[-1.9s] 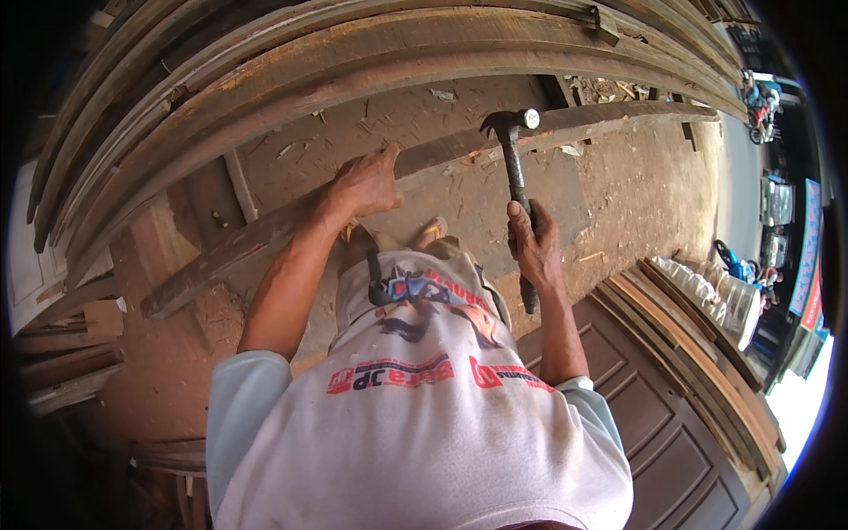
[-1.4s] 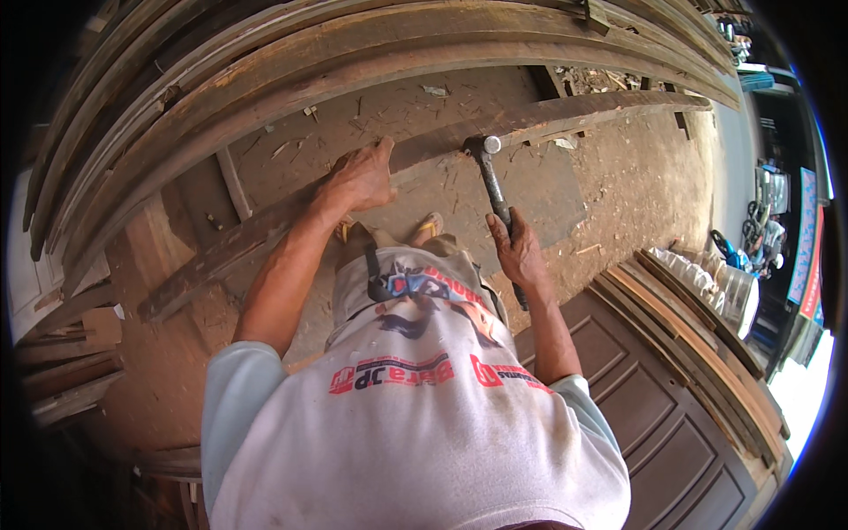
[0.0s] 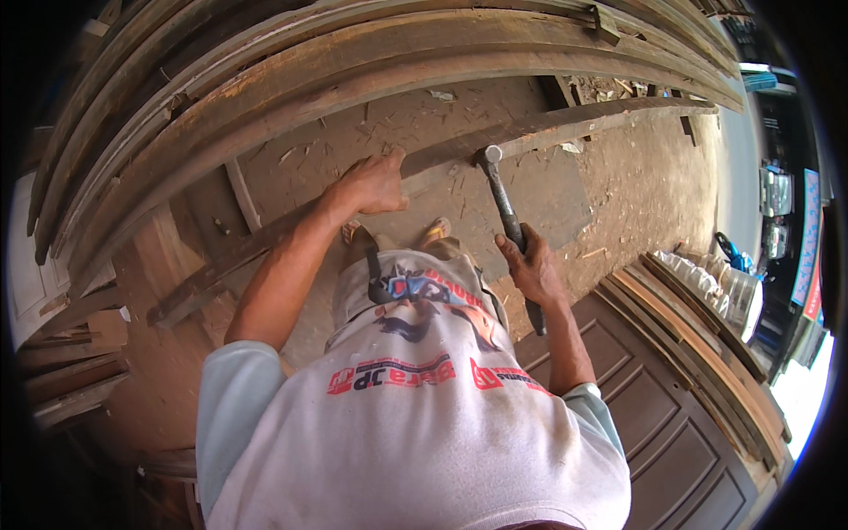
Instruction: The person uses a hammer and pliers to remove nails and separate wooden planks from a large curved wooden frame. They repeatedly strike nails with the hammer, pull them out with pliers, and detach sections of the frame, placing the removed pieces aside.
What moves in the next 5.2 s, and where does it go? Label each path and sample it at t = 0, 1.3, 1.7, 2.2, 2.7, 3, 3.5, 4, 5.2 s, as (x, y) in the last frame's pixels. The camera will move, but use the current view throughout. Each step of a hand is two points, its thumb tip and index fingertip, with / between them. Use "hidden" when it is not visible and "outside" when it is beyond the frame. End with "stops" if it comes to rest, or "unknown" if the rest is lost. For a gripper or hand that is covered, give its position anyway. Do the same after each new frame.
claw hammer with black handle: (509, 219) (591, 153) (585, 117) (520, 72) (453, 86) (417, 83) (512, 91) (541, 73) (504, 132)
long narrow wooden plank with nails: (450, 152) (459, 132) (442, 126) (445, 127) (448, 132) (432, 138) (425, 142) (429, 142) (496, 118)
left hand: (398, 201)/(390, 156) (385, 180)/(370, 154) (378, 177)/(358, 144) (372, 178)/(357, 147) (374, 184)/(364, 161) (378, 180)/(365, 160) (374, 183)/(361, 168) (382, 174)/(370, 156) (369, 190)/(351, 174)
right hand: (497, 237)/(512, 249) (610, 161)/(579, 123) (562, 114)/(568, 99) (485, 61)/(498, 41) (426, 79)/(435, 56) (372, 101)/(398, 85) (505, 40)/(514, 49) (496, 59)/(506, 62) (519, 80)/(527, 81)

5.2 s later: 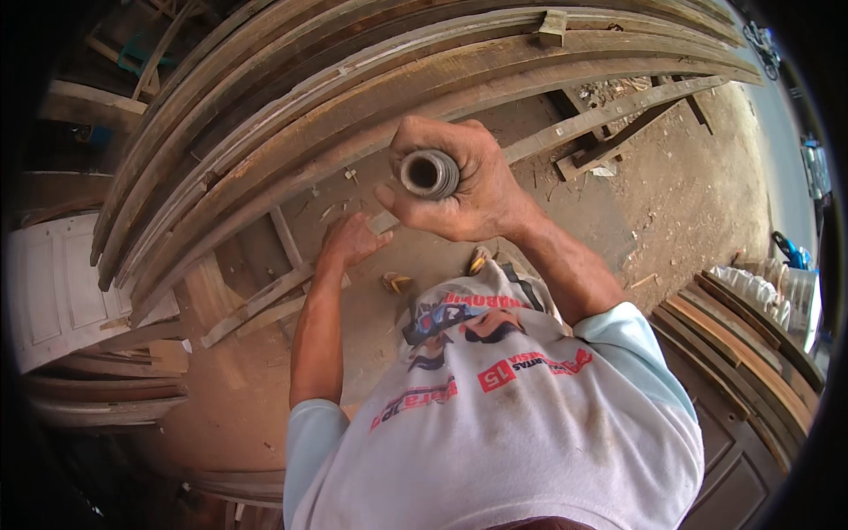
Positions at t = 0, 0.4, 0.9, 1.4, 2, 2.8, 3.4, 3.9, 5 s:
claw hammer with black handle: (431, 176) (580, 159) (564, 210) (470, 224) (398, 223) (381, 303) (325, 368) (282, 356) (326, 316)
long narrow wooden plank with nails: (510, 154) (469, 171) (448, 188) (448, 188) (505, 167) (414, 201) (437, 192) (437, 192) (425, 191)
left hand: (387, 237)/(373, 223) (394, 231)/(379, 195) (480, 248)/(476, 231) (320, 282)/(292, 258) (316, 291)/(304, 269) (319, 275)/(296, 248) (270, 284)/(312, 305) (217, 268)/(240, 287) (290, 305)/(275, 271)
right hand: (430, 125)/(447, 122) (653, 124)/(640, 129) (633, 166)/(622, 173) (532, 189)/(531, 195) (360, 216)/(386, 208) (397, 325)/(405, 266) (393, 448)/(316, 411) (289, 400)/(305, 360) (325, 345)/(349, 333)

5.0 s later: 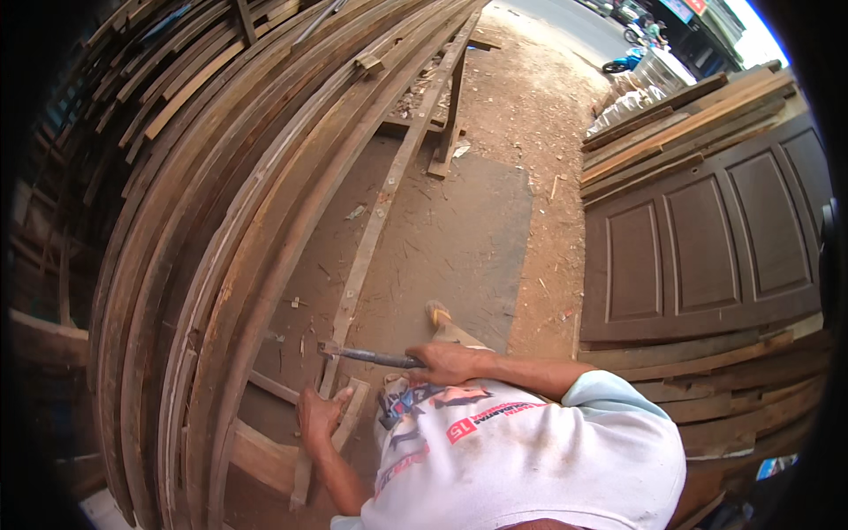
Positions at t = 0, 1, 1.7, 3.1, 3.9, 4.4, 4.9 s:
claw hammer with black handle: (387, 359) (450, 247) (406, 299) (338, 273) (369, 236) (363, 250) (270, 206)
long narrow wooden plank with nails: (370, 241) (379, 263) (381, 259) (389, 272) (388, 274) (391, 270) (391, 262)
right hand: (408, 377)/(415, 359) (430, 330)/(433, 308) (420, 329)/(417, 308) (280, 278)/(300, 269) (325, 177)/(339, 185) (310, 246)/(326, 245) (286, 222)/(270, 220)

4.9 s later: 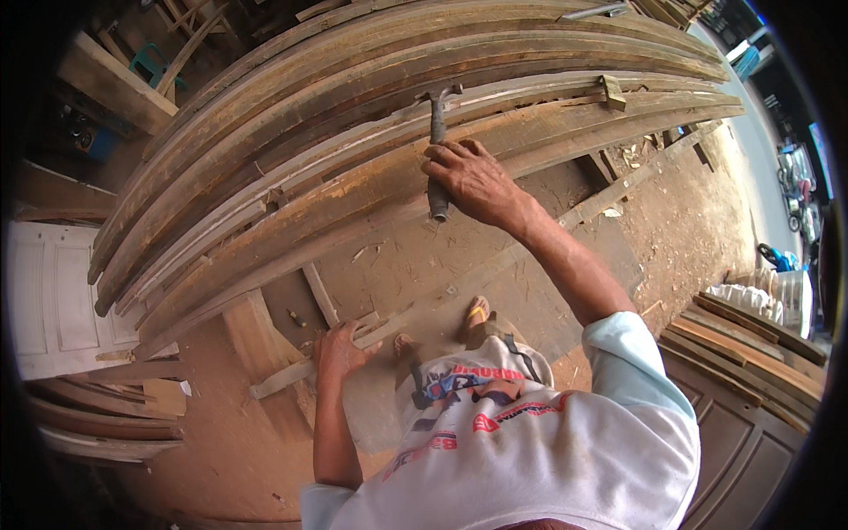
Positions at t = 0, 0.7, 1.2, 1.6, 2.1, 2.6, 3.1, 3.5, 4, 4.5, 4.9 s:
long narrow wooden plank with nails: (493, 266) (526, 228) (529, 232) (474, 226) stops
metal pincer pliers: hidden hidden hidden hidden hidden (623, 13) (623, 13) (623, 13) (621, 9) (715, 101) (705, 202)
left hand: (378, 346)/(356, 324) (361, 354)/(340, 336) (368, 350)/(347, 329) (404, 266)/(394, 266) (610, 254)/(608, 248) (648, 208)/(649, 200) (647, 62)/(641, 55) (595, 17)/(593, 12) (596, 14)/(588, 7) (683, 102)/(674, 102) (704, 195)/(691, 196)
right hand: (444, 180)/(431, 166) (509, 289)/(506, 271) (543, 335)/(546, 339) (557, 344)/(556, 345) (605, 345)/(600, 347) (597, 338)/(595, 342) (631, 300)/(625, 305) (638, 273)/(632, 279) (647, 280)/(639, 289) (691, 183)/(689, 173) (683, 231)/(664, 225)

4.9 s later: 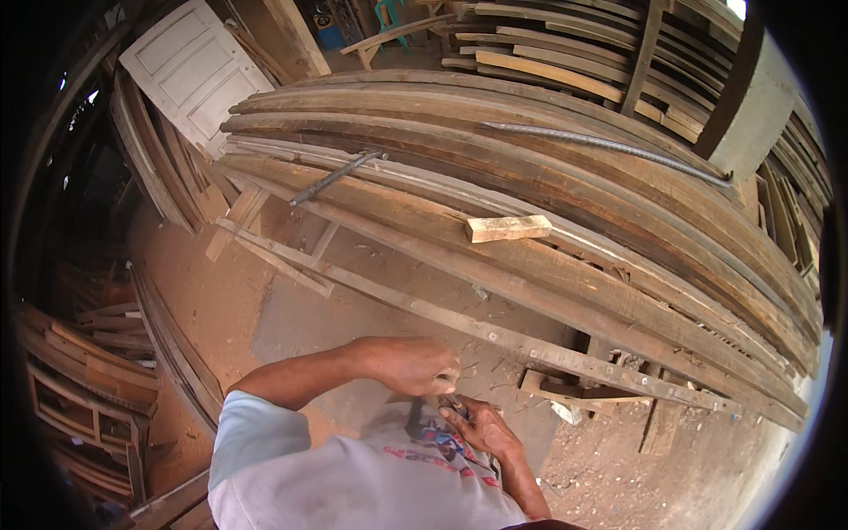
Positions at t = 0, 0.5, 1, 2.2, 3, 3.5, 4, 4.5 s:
metal pincer pliers: (453, 404) (415, 378) (290, 347) (251, 313) (250, 309) (248, 306) (227, 248) (270, 224)
left hand: (450, 391)/(449, 380) (359, 397)/(361, 386) (290, 328)/(299, 334) (248, 309)/(255, 312) (249, 307)/(256, 310) (246, 301)/(252, 305) (239, 245)/(242, 251) (255, 254)/(268, 226)
right hand: (440, 417)/(449, 400) (424, 396)/(437, 405) (306, 333)/(336, 305) (226, 257)/(255, 263) (243, 256)/(269, 259) (241, 260)/(265, 266) (245, 283)/(259, 259) (270, 244)/(284, 250)

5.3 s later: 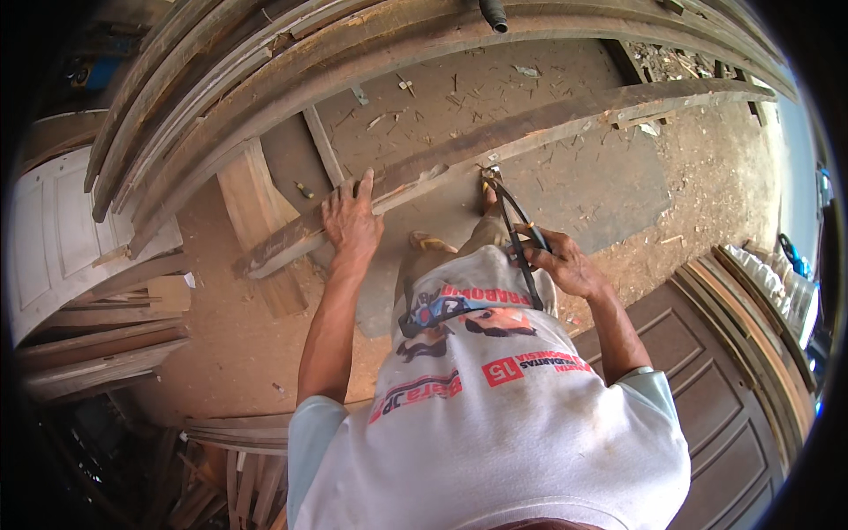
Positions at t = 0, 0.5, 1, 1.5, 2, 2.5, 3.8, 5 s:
metal pincer pliers: (518, 228) (504, 227) (502, 232) (493, 238) (448, 228) (485, 233) (473, 221) (482, 217)
left hand: (377, 213)/(368, 171) (379, 211)/(370, 168) (375, 219)/(365, 176) (385, 222)/(373, 175) (387, 220)/(376, 174) (385, 219)/(375, 165) (341, 213)/(320, 175) (340, 220)/(319, 180)
right hand: (526, 252)/(516, 232) (512, 241)/(500, 224) (508, 249)/(497, 250) (487, 249)/(486, 266) (428, 230)/(416, 234) (483, 244)/(471, 236) (466, 232)/(456, 224) (481, 218)/(472, 236)

